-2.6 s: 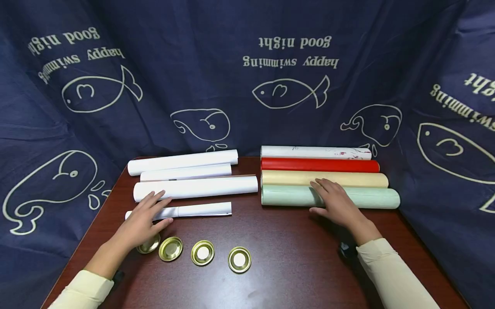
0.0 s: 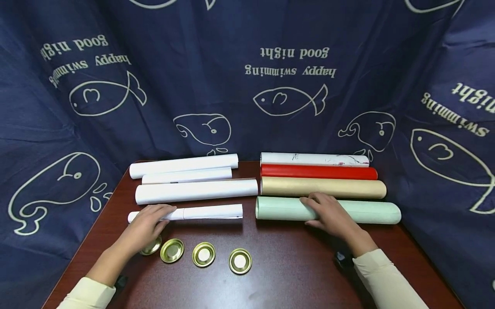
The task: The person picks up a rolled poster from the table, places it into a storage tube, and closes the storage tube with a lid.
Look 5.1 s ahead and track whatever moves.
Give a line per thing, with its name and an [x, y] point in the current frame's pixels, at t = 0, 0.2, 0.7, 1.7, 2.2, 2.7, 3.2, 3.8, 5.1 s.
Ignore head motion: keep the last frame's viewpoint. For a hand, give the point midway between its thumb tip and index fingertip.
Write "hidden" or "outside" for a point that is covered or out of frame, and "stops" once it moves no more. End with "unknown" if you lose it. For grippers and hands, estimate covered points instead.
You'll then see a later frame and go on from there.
thin white rolled poster: [186, 214] [190, 215] [197, 216] [226, 220] [233, 222] [225, 220] [226, 219] [229, 218] hidden
mint green storage tube: [328, 210] [328, 212] [325, 215] [316, 222] [316, 223] [319, 222] [318, 221] hidden [312, 221]
left hand: [175, 215] [178, 216] [188, 218] [227, 222] [229, 225] [202, 222] [211, 220] [226, 221] [238, 229]
right hand: [307, 212] [307, 213] [305, 217] [299, 224] stops

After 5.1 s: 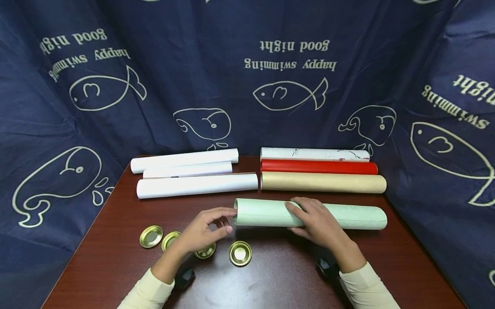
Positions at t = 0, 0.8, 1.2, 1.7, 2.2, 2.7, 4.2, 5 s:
mint green storage tube: [311, 215] [313, 214] [314, 214] [315, 215] [314, 215] [311, 216] [308, 222] [321, 206]
gold metal lid: [241, 253] [241, 253] [242, 255] [242, 256] [235, 259] [225, 229] [231, 222] [253, 205]
left hand: [238, 223] [243, 244] [254, 259] [251, 262] [246, 261] [232, 230] [239, 222] [228, 208]
right hand: [292, 218] [296, 215] [297, 215] [297, 214] [296, 215] [293, 216] [289, 226] [301, 207]

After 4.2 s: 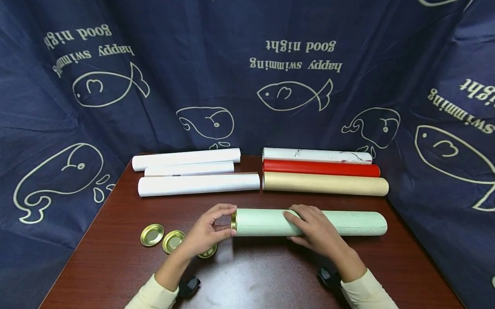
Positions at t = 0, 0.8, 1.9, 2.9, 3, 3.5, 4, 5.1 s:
mint green storage tube: [310, 223] [324, 207] [331, 200] stops
gold metal lid: [234, 222] [255, 205] [264, 197] stops
left hand: [241, 222] [231, 208] [199, 179] [193, 184] [193, 183] [192, 189] stops
right hand: [291, 227] [303, 208] [311, 193] [316, 178] [314, 178] [315, 178] [314, 178] [311, 178]

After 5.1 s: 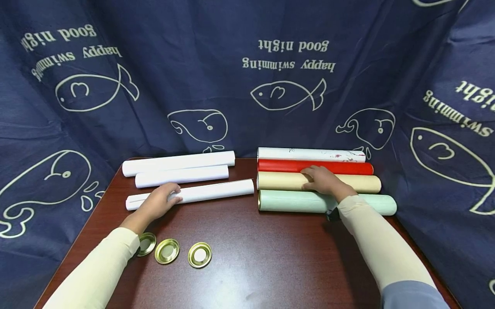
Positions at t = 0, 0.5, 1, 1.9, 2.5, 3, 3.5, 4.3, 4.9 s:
long white rolled poster: [190, 194] [190, 195] [193, 193] [188, 194] [186, 194] [183, 198] [182, 197] [182, 204] [182, 206]
cream storage tube: [319, 182] [318, 182] [318, 182] [316, 176] [324, 166] [325, 167] [333, 179] [338, 200] [332, 205]
left hand: [184, 197] [187, 197] [188, 195] [183, 196] [179, 198] [176, 200] [173, 201] [172, 208] [175, 209]
right hand: [306, 180] [304, 181] [304, 182] [302, 175] [302, 162] [304, 165] [311, 178] [317, 201] [312, 206]

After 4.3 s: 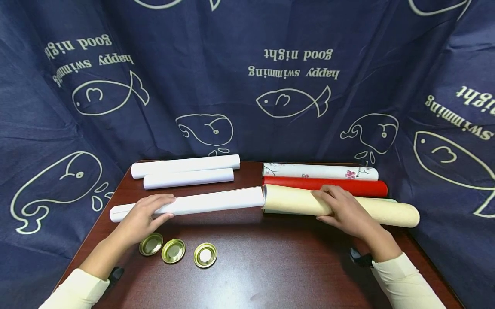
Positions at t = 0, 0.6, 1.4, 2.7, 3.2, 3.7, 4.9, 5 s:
long white rolled poster: [188, 205] [187, 207] [190, 209] [205, 219] [216, 219] [223, 221] [212, 228] [212, 228]
cream storage tube: [340, 206] [335, 210] [330, 213] [320, 217] [318, 219] [317, 220] [313, 226] [313, 226]
left hand: [178, 209] [180, 210] [187, 211] [204, 220] [216, 222] [225, 224] [236, 231] [234, 231]
right hand: [320, 206] [315, 211] [311, 214] [298, 220] [296, 223] [295, 224] [291, 229] [290, 229]

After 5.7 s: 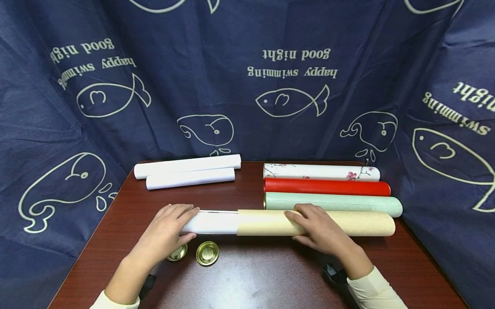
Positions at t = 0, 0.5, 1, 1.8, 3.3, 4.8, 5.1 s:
cream storage tube: [316, 223] [314, 224] [310, 224] [312, 225] [311, 226] stops
left hand: [201, 223] [209, 226] [225, 226] [221, 226] [242, 228] [222, 259] [220, 259]

